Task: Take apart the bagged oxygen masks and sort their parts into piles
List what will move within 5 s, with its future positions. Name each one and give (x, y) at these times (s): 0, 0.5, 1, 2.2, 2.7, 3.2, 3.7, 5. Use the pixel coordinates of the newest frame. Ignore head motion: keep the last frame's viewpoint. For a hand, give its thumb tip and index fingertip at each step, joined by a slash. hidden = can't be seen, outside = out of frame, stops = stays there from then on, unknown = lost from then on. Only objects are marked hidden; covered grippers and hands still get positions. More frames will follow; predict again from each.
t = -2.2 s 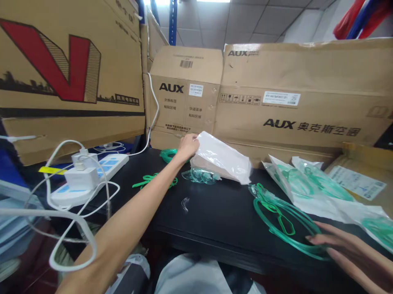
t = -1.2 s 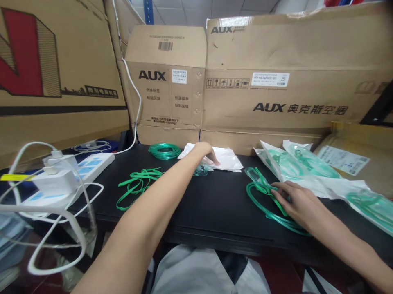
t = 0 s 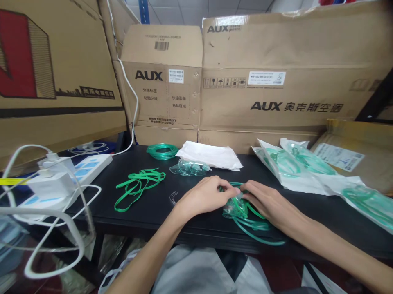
coiled green tubing: (255, 217) (256, 218) (255, 219) (256, 220) (254, 215) (252, 211) hidden (222, 167)
clear green oxygen mask: (234, 207) (232, 203) (233, 202) (233, 199) (214, 186) (203, 193) (206, 196) (203, 195)
green elastic strap: (249, 210) (248, 211) (250, 210) (249, 212) (233, 199) (224, 192) (225, 190) (225, 193)
left hand: (243, 190)/(236, 200) (231, 193)/(234, 198) (236, 192)/(236, 197) (235, 199)/(233, 206) (219, 181)/(219, 185) (210, 176)/(208, 184) (213, 178)/(213, 182) (206, 150)/(210, 139)
right hand: (243, 196)/(241, 197) (241, 194)/(241, 197) (242, 194)/(242, 198) (244, 193)/(238, 199) (240, 194)/(232, 194) (267, 225)/(258, 210) unknown

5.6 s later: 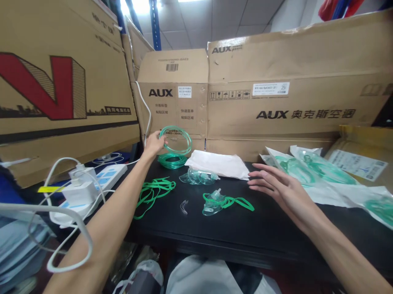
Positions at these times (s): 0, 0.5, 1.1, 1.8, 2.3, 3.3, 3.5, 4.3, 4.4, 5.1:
coiled green tubing: (175, 140) (173, 158) stops
clear green oxygen mask: (212, 203) (212, 203) (221, 199) (245, 181) (254, 188) (254, 190) (255, 191) (254, 193) (251, 192) (247, 191)
green elastic strap: (236, 203) (236, 203) (237, 212) (245, 176) (235, 200) (250, 219) (244, 218) (236, 213) (235, 213) (231, 209)
left hand: (167, 136)/(166, 135) (167, 151)/(161, 151) (214, 196)/(222, 189) (245, 181)/(245, 182) (239, 188)/(234, 195) (250, 196)/(245, 207) (251, 199)/(242, 211) (243, 197)/(243, 204) (243, 197)/(243, 204) (237, 192)/(235, 199)
right hand: (262, 171)/(255, 165) (256, 175)/(247, 175) (235, 186)/(230, 185) (242, 180)/(240, 172) (250, 185)/(247, 180) (253, 191)/(252, 189) (254, 190)/(254, 192) (246, 181)/(249, 188) (244, 181)/(247, 187) (243, 180)/(242, 185)

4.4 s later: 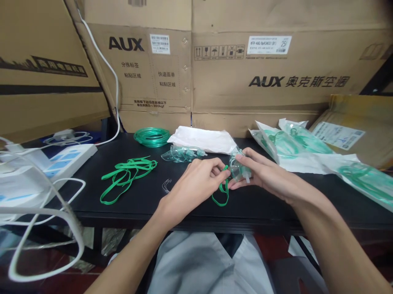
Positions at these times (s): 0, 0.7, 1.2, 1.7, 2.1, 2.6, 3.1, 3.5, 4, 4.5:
clear green oxygen mask: (239, 167) (235, 165) (237, 160) (250, 148) (254, 145) (259, 145) (337, 122) (271, 146) (309, 133) (252, 154)
green elastic strap: (222, 189) (218, 185) (221, 173) (212, 179) (226, 186) (228, 197) (273, 174) (242, 205) (234, 159) (121, 176)
left hand: (230, 172)/(230, 180) (224, 168)/(221, 174) (229, 163)/(227, 169) (234, 158)/(234, 163) (230, 155)/(231, 159) (240, 171)/(242, 173) (233, 168)/(222, 188) (269, 193)/(258, 185) (214, 157)/(215, 170) (136, 153)/(133, 152)
right hand: (233, 155)/(235, 162) (231, 155)/(230, 160) (235, 148)/(235, 155) (251, 136)/(247, 140) (256, 134)/(248, 138) (265, 128)/(253, 136) (345, 106)/(336, 117) (277, 126)/(262, 133) (314, 118)/(298, 120) (255, 140)/(242, 150)

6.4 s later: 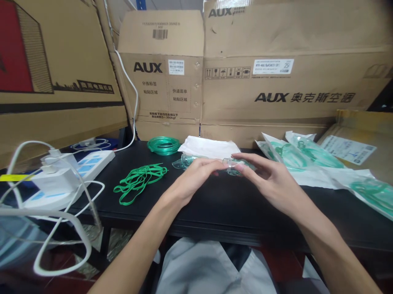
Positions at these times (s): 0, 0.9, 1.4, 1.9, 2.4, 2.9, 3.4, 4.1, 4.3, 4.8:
clear green oxygen mask: (233, 167) (233, 172) (238, 169) (240, 172) (238, 177) (238, 173) (238, 175) (231, 186) (232, 186) (221, 158)
metal nose clip: (228, 163) (232, 167) (235, 162) (238, 164) (234, 174) (235, 167) (226, 171) (179, 191) stops
left hand: (231, 164)/(236, 169) (235, 167)/(232, 165) (237, 166)/(236, 171) (242, 168)/(240, 173) (239, 182)/(243, 170) (229, 171)/(232, 160) (233, 179)/(235, 165) (190, 199)/(189, 190) (185, 199)/(187, 185) (200, 158)/(201, 156)
right hand: (236, 167)/(231, 157) (237, 168)/(231, 159) (240, 165)/(235, 156) (241, 166)/(235, 157) (238, 168)/(233, 166) (235, 174)/(234, 167) (236, 174)/(232, 171) (232, 185)/(229, 180) (232, 185)/(230, 180) (223, 158)/(221, 158)

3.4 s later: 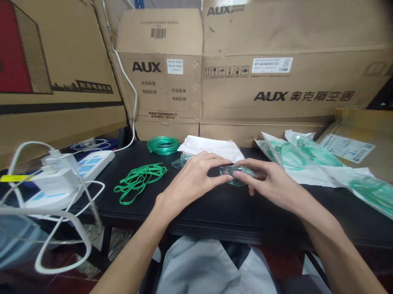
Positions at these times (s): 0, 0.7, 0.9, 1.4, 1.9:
clear green oxygen mask: (237, 175) (230, 186) (231, 185) (220, 158) (207, 164)
metal nose clip: (225, 171) (179, 190) stops
left hand: (232, 178)/(234, 164) (189, 198)/(189, 190) (184, 199)/(187, 185) (199, 158)/(201, 155) (199, 161)/(202, 158)
right hand: (235, 173)/(232, 171) (231, 184)/(229, 179) (231, 184)/(229, 180) (222, 157)/(220, 158) (213, 162)/(207, 157)

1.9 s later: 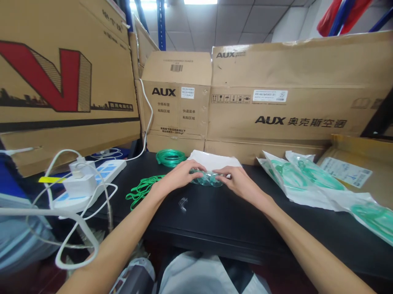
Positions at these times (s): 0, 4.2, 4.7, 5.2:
white and clear plastic bag: (367, 216) (308, 197) (224, 153) (219, 163)
oxygen mask with green tubing and strap: (374, 221) hidden hidden (304, 211)
left hand: (205, 174)/(207, 172) (251, 162)/(247, 169) (202, 143)/(199, 145) (211, 166)/(210, 162)

